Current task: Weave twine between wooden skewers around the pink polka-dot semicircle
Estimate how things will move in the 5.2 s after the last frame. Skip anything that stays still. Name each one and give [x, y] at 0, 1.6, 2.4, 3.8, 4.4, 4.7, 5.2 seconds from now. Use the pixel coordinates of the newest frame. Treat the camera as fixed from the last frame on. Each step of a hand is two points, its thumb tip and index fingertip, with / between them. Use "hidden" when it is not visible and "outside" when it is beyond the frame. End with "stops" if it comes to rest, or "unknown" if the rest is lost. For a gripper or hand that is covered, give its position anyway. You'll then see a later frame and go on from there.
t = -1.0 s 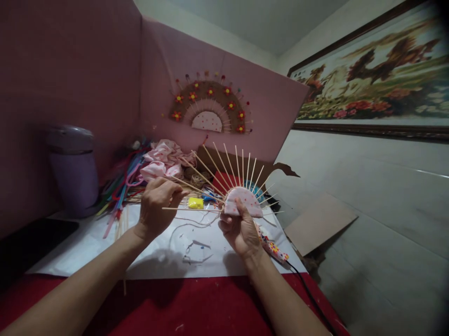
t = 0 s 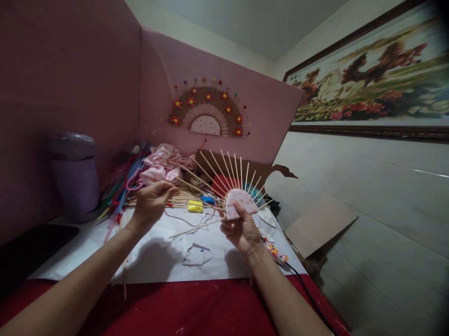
pink polka-dot semicircle with wooden skewers: [240, 203] [236, 207] [239, 210] [225, 211] [222, 213] [225, 211] [229, 210]
jute twine strand: [194, 226] [205, 222] [214, 227] [208, 229] [199, 223] [197, 225] [190, 220]
left hand: [177, 190]/[175, 193] [202, 219]/[207, 217] [213, 230]/[221, 216] [211, 222]/[213, 217] [197, 208]/[198, 212] [190, 203]/[187, 206] [169, 189]/[170, 191]
right hand: [235, 203]/[231, 207] [232, 204]/[219, 203] [236, 205]/[224, 202] [223, 210]/[213, 210] [220, 213]/[213, 213] [222, 212]/[215, 215] [225, 210]/[221, 216]

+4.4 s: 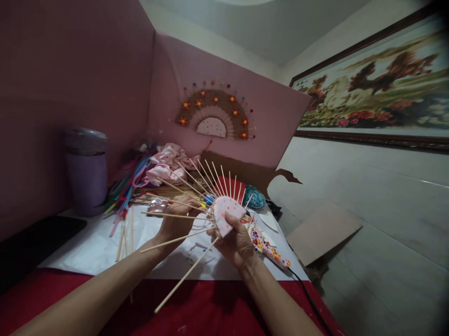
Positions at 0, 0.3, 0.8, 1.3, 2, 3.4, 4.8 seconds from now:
pink polka-dot semicircle with wooden skewers: [227, 214] [230, 212] [234, 210] [233, 210] [233, 210] [239, 209] [239, 209]
jute twine strand: [203, 222] [201, 224] [195, 218] [190, 224] [188, 224] hidden [201, 230]
left hand: [202, 207]/[203, 211] [195, 201]/[192, 204] [177, 187]/[177, 189] [167, 182]/[170, 181] [165, 180]/[168, 177] unknown
right hand: [224, 213]/[217, 213] [226, 212]/[220, 215] [230, 210]/[225, 216] [230, 211]/[226, 216] [230, 211]/[227, 217] [234, 210]/[230, 203] [235, 209]/[232, 204]

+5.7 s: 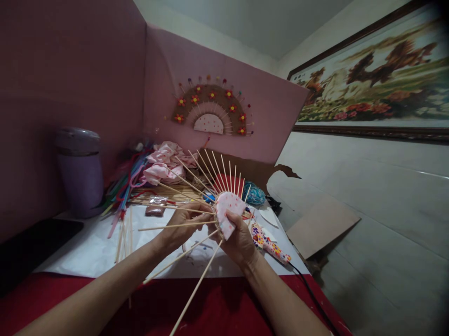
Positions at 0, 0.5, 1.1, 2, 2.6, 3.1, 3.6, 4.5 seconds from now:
jute twine strand: [189, 247] [192, 243] [212, 228] [213, 225] [197, 237] [198, 239] [202, 228] [191, 223]
left hand: [215, 215]/[216, 216] [209, 211]/[211, 213] [217, 223]/[217, 212] [216, 218]/[217, 213] [215, 217]/[217, 216] [214, 218]/[218, 215] [207, 214]/[211, 215] [166, 180]/[170, 175]
right hand: [226, 212]/[216, 209] [226, 211]/[220, 209] [228, 208]/[224, 209] [228, 210]/[221, 210] [228, 209]/[222, 209] [224, 216]/[220, 214] [223, 221]/[216, 217] [226, 215]/[221, 212]

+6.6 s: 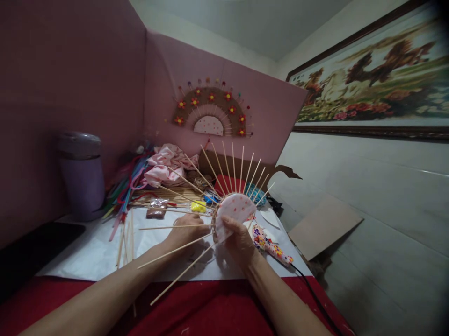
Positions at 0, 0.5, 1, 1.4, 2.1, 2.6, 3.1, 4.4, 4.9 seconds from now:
pink polka-dot semicircle with wooden skewers: [232, 214] [232, 214] [233, 212] [235, 211] [233, 212] [232, 214] [233, 213] [249, 209] [272, 201]
jute twine strand: hidden hidden [217, 223] [217, 220] [217, 220] [188, 244] [189, 239] hidden hidden
right hand: [223, 218]/[221, 211] [223, 217]/[219, 212] [226, 213]/[220, 213] [227, 212]/[219, 211] [226, 213]/[215, 214] [225, 217]/[212, 218] [226, 215]/[211, 220] [246, 208]/[234, 213] [275, 198]/[267, 197]

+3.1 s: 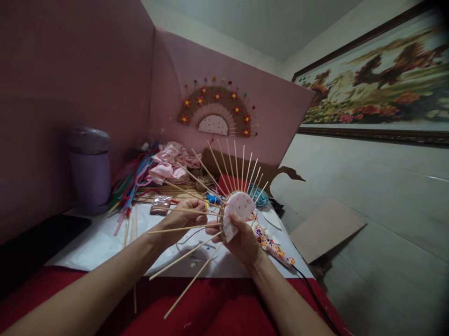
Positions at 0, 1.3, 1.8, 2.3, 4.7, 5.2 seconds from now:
pink polka-dot semicircle with wooden skewers: [236, 212] [253, 208] [276, 201] [301, 199] [285, 201] [286, 201]
jute twine strand: [192, 236] hidden hidden [225, 234] [195, 244] [194, 246]
right hand: [230, 214]/[215, 218] [250, 207]/[238, 212] [279, 198]/[271, 197] [305, 198]/[298, 195] [283, 198]/[278, 195] [283, 198]/[279, 193]

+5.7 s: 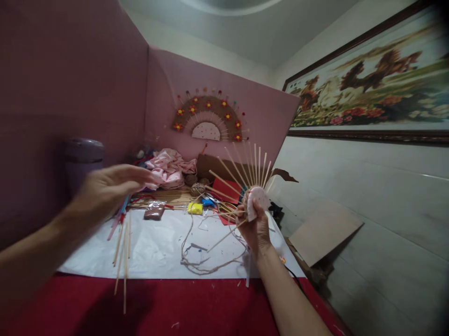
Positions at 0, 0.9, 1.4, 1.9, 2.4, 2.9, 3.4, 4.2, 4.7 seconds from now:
pink polka-dot semicircle with wooden skewers: [257, 202] [217, 224] [218, 223] [215, 224] [216, 222] [216, 225] stops
left hand: [143, 183]/[148, 175] [207, 214]/[206, 215] [197, 223]/[200, 221] [198, 227]/[199, 235] [197, 223]/[199, 221] [198, 227]/[201, 226] [195, 222]/[196, 225] [190, 222]/[195, 221] unknown
right hand: [253, 200]/[249, 197] [213, 232]/[204, 235] [214, 230]/[200, 233] [210, 231]/[199, 234] [211, 230]/[202, 223] [213, 227]/[205, 225] stops

